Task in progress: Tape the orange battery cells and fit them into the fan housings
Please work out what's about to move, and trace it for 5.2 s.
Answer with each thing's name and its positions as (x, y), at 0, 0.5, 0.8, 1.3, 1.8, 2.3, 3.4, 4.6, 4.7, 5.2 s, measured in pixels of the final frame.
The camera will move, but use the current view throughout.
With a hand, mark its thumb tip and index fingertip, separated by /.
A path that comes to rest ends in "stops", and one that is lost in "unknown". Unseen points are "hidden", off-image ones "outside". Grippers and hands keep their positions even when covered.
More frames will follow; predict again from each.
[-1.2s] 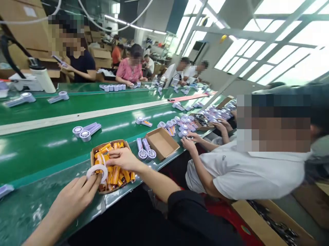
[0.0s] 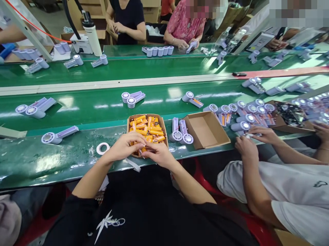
white tape roll: (103, 148) (103, 148) (103, 148) (103, 148) (103, 148) (103, 148) (109, 144) (131, 145) (130, 140) (123, 149)
orange battery cell: (143, 148) (152, 141) (163, 133) (156, 104) (152, 108) hidden (194, 101) stops
lavender fan housing: (135, 100) (141, 93) (144, 106) (149, 109) (150, 107) (162, 102) (188, 99) stops
orange battery cell: hidden hidden hidden hidden hidden hidden (140, 127) (134, 134) (136, 127) (184, 104)
left hand: (145, 144)/(146, 147) (149, 100)/(147, 96) (145, 108)/(145, 105) (145, 110)/(145, 110) (153, 104)/(151, 102) (141, 109)/(141, 106) (107, 151)/(114, 147) (126, 148)/(131, 151) (125, 144)/(131, 146) (118, 159)/(125, 159)
right hand: (140, 154)/(138, 146) (152, 144)/(149, 134) (163, 132)/(161, 123) (155, 100)/(154, 94) (152, 109)/(151, 105) (164, 107)/(162, 104) (137, 129)/(135, 129) (130, 138)/(128, 134) (130, 126)/(130, 118) (171, 107)/(176, 96)

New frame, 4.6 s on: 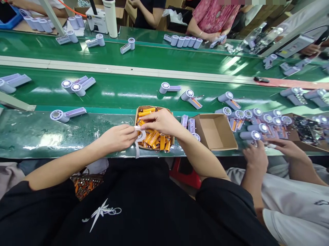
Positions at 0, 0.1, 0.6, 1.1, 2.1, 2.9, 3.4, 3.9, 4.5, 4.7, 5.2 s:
white tape roll: (139, 134) (139, 128) (130, 138) (132, 110) (132, 110) (132, 110) (132, 110) (132, 110) (132, 110) (132, 110) (121, 120)
orange battery cell: (143, 124) (146, 117) (202, 99) (222, 117) (195, 83) (181, 86) hidden hidden hidden hidden (191, 94)
lavender fan housing: (169, 88) (169, 88) (169, 88) (169, 88) (192, 81) (193, 78) (202, 82) (209, 73) (215, 75) (188, 88) (188, 88)
left hand: (132, 136)/(137, 141) (133, 132)/(138, 135) (123, 146)/(130, 147) (127, 111)/(122, 114) (169, 90)/(167, 92) (172, 92)/(170, 89) (174, 92)/(173, 88) (181, 90)/(180, 88) (119, 125)/(122, 123) (125, 119)/(128, 112) (120, 127)/(123, 125)
right hand: (139, 127)/(137, 122) (142, 115)/(142, 106) (187, 101)/(193, 90) (202, 129)/(205, 133) (182, 91)/(186, 82) (172, 97)/(171, 91) (178, 94)/(179, 93) (172, 96)/(174, 92) (178, 97)/(180, 94) (170, 102)/(169, 99) (142, 131)/(140, 126)

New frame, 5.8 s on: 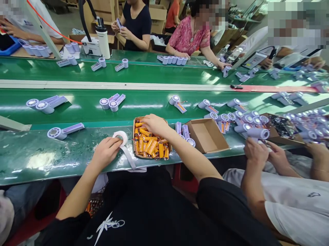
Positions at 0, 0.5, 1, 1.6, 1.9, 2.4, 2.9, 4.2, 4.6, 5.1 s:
white tape roll: (120, 138) (128, 142) (140, 146) (155, 166) (111, 143) (115, 143) (115, 143) (115, 146) (118, 144) (122, 144)
orange battery cell: hidden (150, 122) (151, 143) (168, 131) (196, 128) (190, 126) (151, 100) (175, 106) stops
lavender fan housing: (117, 103) (117, 103) (117, 103) (117, 103) (117, 103) (135, 98) (143, 107) (168, 103) stops
left hand: (119, 145)/(123, 143) (124, 147)/(130, 146) (134, 150)/(136, 151) (149, 172)/(154, 172) (112, 151)/(113, 148) (137, 108)/(136, 106) (143, 106)/(141, 106) (106, 151)/(110, 151) (114, 150)/(119, 148) (117, 150)/(125, 147)
right hand: (143, 125)/(141, 125) (149, 126)/(143, 120) (149, 148)/(144, 141) (171, 130)/(167, 125) (196, 130)/(201, 121) (181, 140)/(189, 130) (146, 106)/(145, 100) (146, 127)/(144, 123) (136, 177)/(143, 181) (147, 153)/(144, 151)

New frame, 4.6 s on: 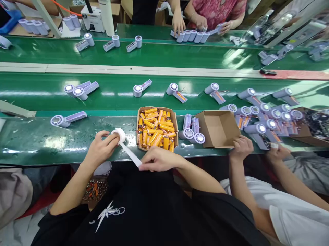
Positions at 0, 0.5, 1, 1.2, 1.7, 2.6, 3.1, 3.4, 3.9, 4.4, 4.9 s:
white tape roll: (118, 136) (122, 137) (132, 135) (135, 134) (138, 134) (143, 135) (109, 139) (116, 141) stops
orange battery cell: hidden hidden hidden (160, 120) (152, 111) (165, 123) (217, 125) (200, 114) (200, 116) (188, 93) (181, 94)
lavender fan housing: (141, 88) (141, 88) (141, 88) (141, 88) (141, 88) (141, 88) (141, 88) (166, 82) (163, 94) (170, 98) (173, 97)
left hand: (115, 141)/(120, 139) (118, 142)/(126, 140) (129, 141)/(136, 138) (132, 141)/(138, 137) (134, 141)/(141, 137) (140, 142)/(149, 138) (110, 140)/(113, 140) (164, 93)/(159, 87) (163, 97)/(161, 98) (162, 100)/(162, 102) (170, 96)/(168, 98)
right hand: (137, 171)/(144, 174) (150, 146)/(147, 143) (159, 119)/(160, 114) (159, 116)/(156, 114) (153, 115)/(152, 113) (156, 126)/(158, 113) (215, 127)/(227, 118) (195, 118)/(204, 108) (193, 124)/(201, 112) (183, 94)/(186, 87) (174, 97)/(176, 91)

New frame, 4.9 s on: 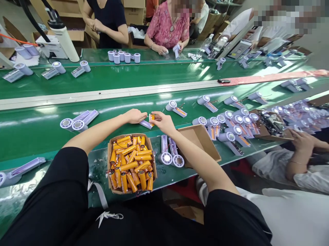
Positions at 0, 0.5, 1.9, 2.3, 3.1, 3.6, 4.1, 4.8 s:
white tape roll: (89, 184) hidden hidden hidden (91, 193) (97, 196) (83, 192) (106, 183)
orange battery cell: (152, 120) (149, 123) (160, 120) (165, 121) (183, 122) stops
lavender fan housing: (144, 123) (145, 123) (156, 121) (159, 120) (177, 119) stops
left hand: (145, 119)/(144, 120) (148, 114)/(147, 115) (156, 112)/(154, 113) (157, 113)/(158, 106) (82, 205)/(91, 205) (87, 207)/(95, 209) (79, 204)/(87, 200) (94, 198)/(106, 194)
right hand: (148, 122)/(149, 114) (148, 126)/(147, 123) (157, 122)/(155, 120) (158, 121)/(157, 119) (89, 227)/(104, 222) (96, 222)/(111, 207) (121, 230)/(127, 220) (131, 165)/(130, 153)

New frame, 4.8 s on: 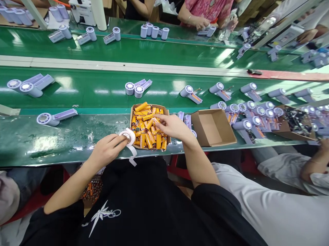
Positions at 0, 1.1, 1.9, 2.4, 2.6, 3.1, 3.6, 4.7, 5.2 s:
white tape roll: (127, 137) (140, 140) (98, 140) (123, 123) (123, 123) (123, 123) (123, 123) (113, 132) (118, 137)
orange battery cell: (156, 122) (149, 136) (199, 116) (196, 121) (196, 128) (139, 84) (133, 91) (144, 92) (144, 92)
lavender fan housing: (134, 86) (134, 86) (134, 86) (152, 81) (144, 84) (127, 91) (130, 90) (138, 89) (138, 89)
left hand: (119, 143)/(128, 143) (135, 146)/(142, 145) (102, 146)/(103, 141) (149, 93)/(151, 87) unknown
right hand: (151, 124)/(150, 117) (147, 143)/(143, 128) (196, 121)/(208, 112) (187, 128)/(197, 120) (189, 131)/(196, 124) (138, 88)/(137, 80) (133, 96)/(132, 94) (130, 171)/(139, 172) (139, 136)/(143, 136)

